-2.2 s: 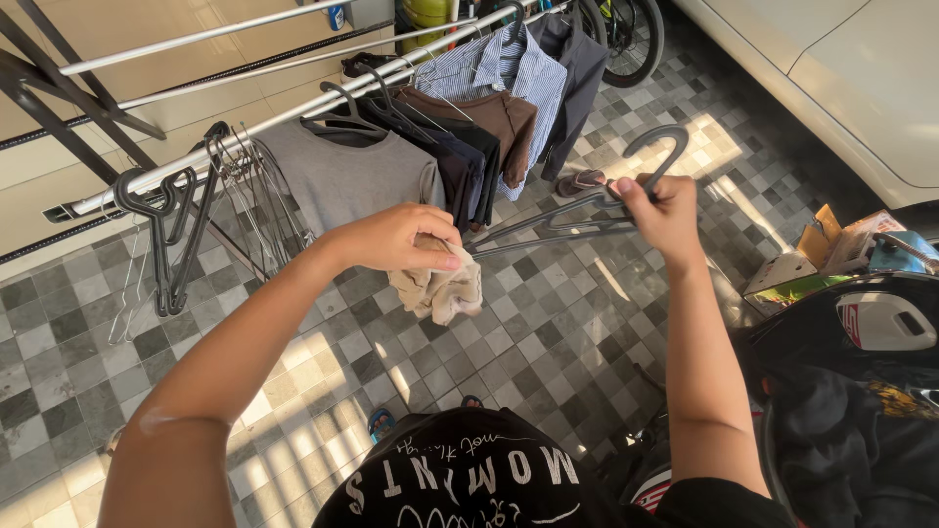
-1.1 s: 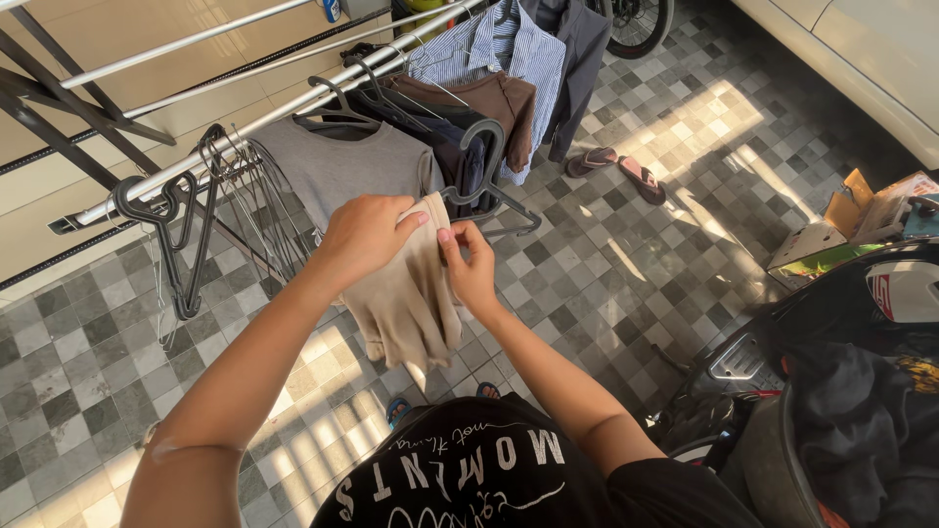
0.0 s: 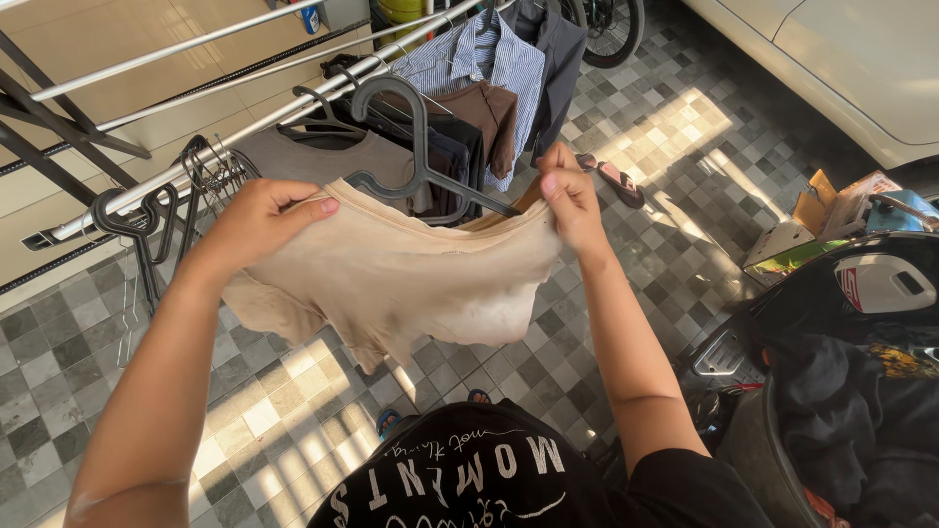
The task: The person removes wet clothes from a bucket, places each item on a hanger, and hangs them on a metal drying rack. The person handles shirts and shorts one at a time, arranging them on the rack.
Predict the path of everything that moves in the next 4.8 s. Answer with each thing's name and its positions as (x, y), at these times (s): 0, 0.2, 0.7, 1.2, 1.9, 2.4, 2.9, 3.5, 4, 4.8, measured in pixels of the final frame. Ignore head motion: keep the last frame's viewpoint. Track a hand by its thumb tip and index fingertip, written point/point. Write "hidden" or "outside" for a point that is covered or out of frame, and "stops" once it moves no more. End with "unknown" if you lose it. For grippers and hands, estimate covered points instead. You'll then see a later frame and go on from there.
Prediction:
beige T-shirt: (403, 279) (408, 277) (388, 286) (425, 268) (438, 276) (411, 292) (398, 306) (514, 262) (600, 152) (457, 117)
dark plastic hanger: (415, 183) (414, 188) (418, 207) (488, 193) (451, 213) (418, 223) (414, 230) (536, 170) (561, 79) (455, 73)
left hand: (332, 205)/(308, 225) (334, 214)/(329, 219) (328, 206)/(326, 198) (316, 250)/(307, 199) (360, 203)/(347, 194) (328, 225)/(303, 222) (332, 253)/(313, 265) (406, 212)/(399, 192) (460, 142)/(451, 124) (454, 150)/(452, 151)
right hand: (544, 180)/(550, 197) (511, 204)/(543, 209) (473, 222)/(471, 226) (531, 198)/(539, 203) (572, 238)/(553, 255) (554, 270)/(545, 287) (522, 266)/(532, 260) (605, 196)/(611, 194) (605, 98)/(611, 100) (486, 91)/(494, 95)

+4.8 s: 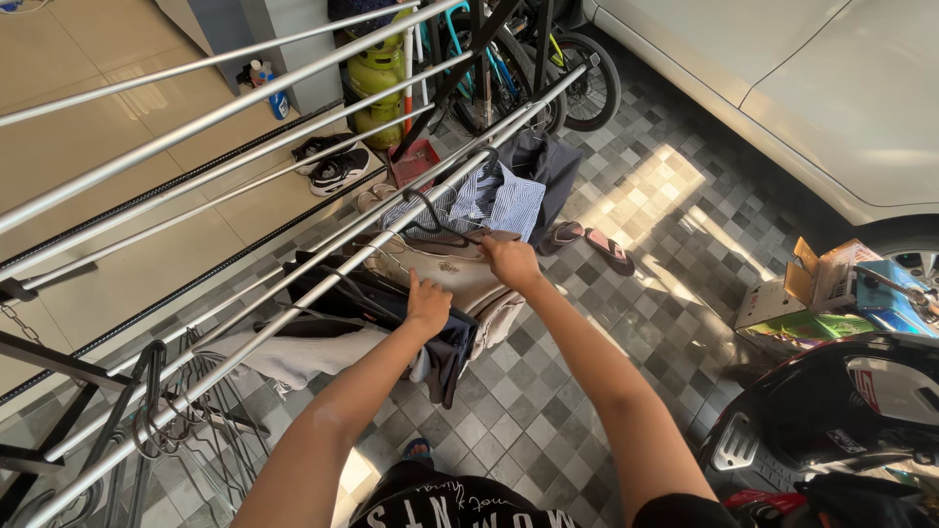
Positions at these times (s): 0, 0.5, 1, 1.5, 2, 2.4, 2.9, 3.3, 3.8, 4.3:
beige T-shirt: (448, 279) outside stops
left hand: (446, 302)/(444, 301) (444, 313)/(439, 295) (527, 464)/(532, 456) outside outside outside outside outside outside outside
right hand: (478, 248)/(487, 248) (466, 274)/(476, 246) (642, 488)/(648, 477) outside outside outside outside outside outside outside

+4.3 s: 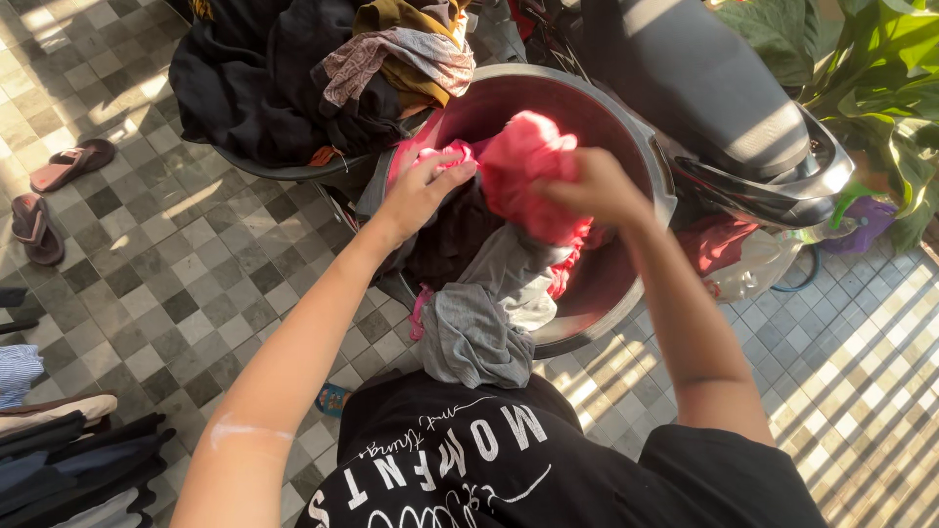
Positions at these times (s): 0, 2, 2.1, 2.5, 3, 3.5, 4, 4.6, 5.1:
bright pink garment: (448, 154) (414, 289) (414, 289) (414, 289) hidden hidden hidden hidden hidden
left hand: (467, 168)/(465, 154) outside outside outside unknown
right hand: (547, 192)/(550, 186) outside outside outside (6, 474)/(1, 472) outside (87, 513)/(79, 491) outside outside

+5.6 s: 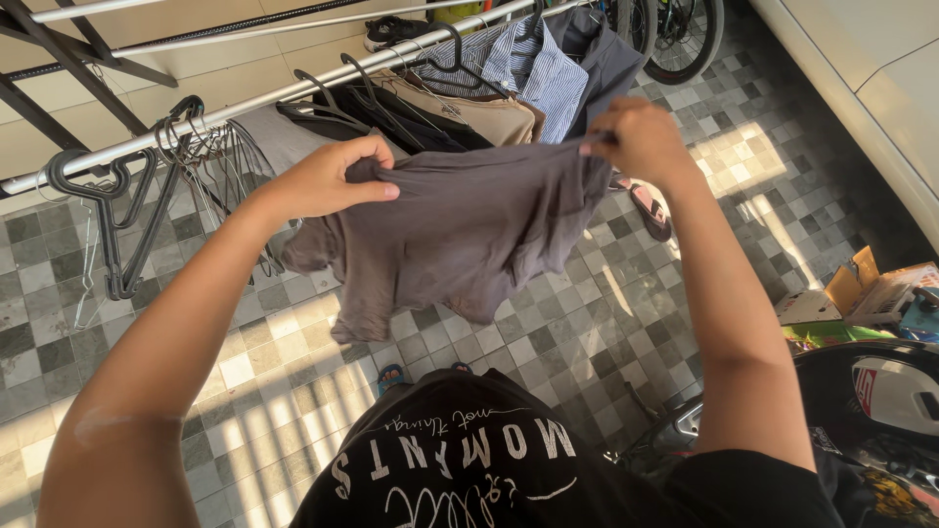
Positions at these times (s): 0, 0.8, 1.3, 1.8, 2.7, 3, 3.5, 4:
mauve-gray T-shirt: (455, 227) (449, 252) (407, 313) (296, 382) (332, 332) (323, 358) (372, 344) (400, 258)
dark plastic hanger: (110, 213) (110, 213) (110, 213) (202, 197) (184, 184) (208, 254) (472, 250) (574, 256)
left hand: (390, 189)/(380, 174) (333, 270)/(323, 258) (389, 311)/(388, 303) (377, 341)/(376, 330) (376, 331)/(372, 342) (388, 337)/(387, 338) (411, 275)/(405, 275) (423, 193)/(413, 196)
right hand: (580, 156)/(590, 139) (513, 182)/(513, 184) (391, 246)/(406, 240) (223, 213)/(238, 210) (256, 192)/(269, 208) (286, 226)/(308, 250) (555, 256)/(566, 270) (647, 229)/(657, 268)

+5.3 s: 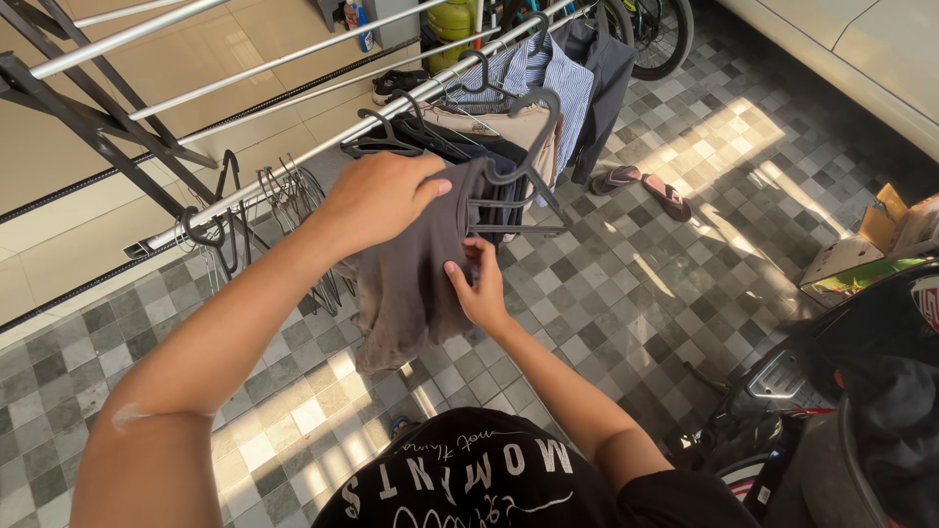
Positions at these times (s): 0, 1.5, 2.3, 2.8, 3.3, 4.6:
mauve-gray T-shirt: (411, 271) (428, 308) (450, 275) (469, 278) (463, 266) (419, 231)
dark plastic hanger: (506, 183) (437, 228) (531, 164) (502, 189) (468, 178) (392, 167)
left hand: (445, 185)/(435, 176) (356, 259)/(350, 258) (328, 218)/(316, 189) (418, 221)/(410, 213) (378, 216)/(376, 210) (358, 264)/(357, 255)
right hand: (450, 268)/(466, 250) (499, 234)/(510, 214) (593, 164)/(589, 168) (571, 189)/(573, 183) (605, 226)/(607, 220) (407, 170)/(419, 176)

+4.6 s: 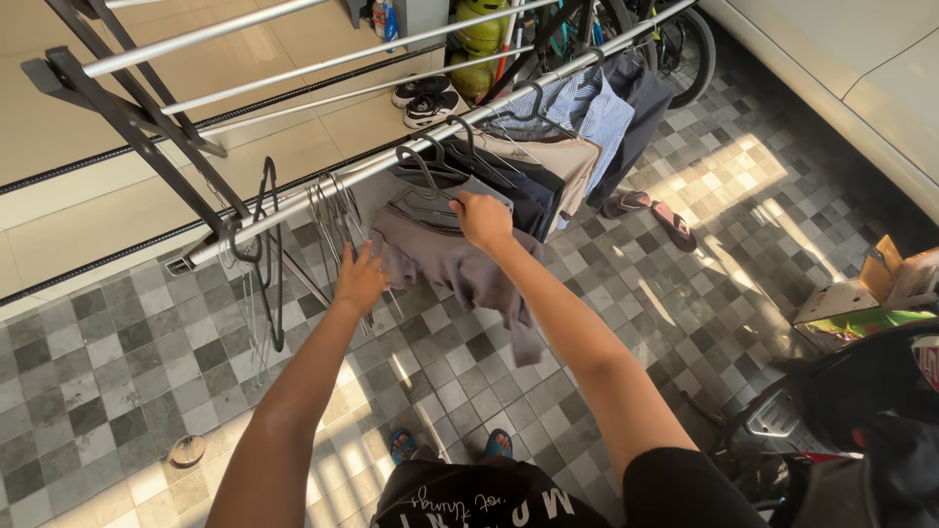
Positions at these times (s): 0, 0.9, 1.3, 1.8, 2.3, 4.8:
dark plastic hanger: (437, 198) (381, 213) (381, 213) (381, 213) hidden hidden
coral red shirt: hidden hidden hidden hidden outside (809, 480)
left hand: (385, 289)/(383, 279) (281, 348)/(269, 334) (295, 342)/(280, 326) (386, 371)/(392, 361) (715, 506)/(727, 504) (740, 354)/(712, 298)
right hand: (451, 202)/(461, 208) (342, 291)/(339, 285) (278, 328)/(280, 314) (525, 392)/(519, 387) outside outside

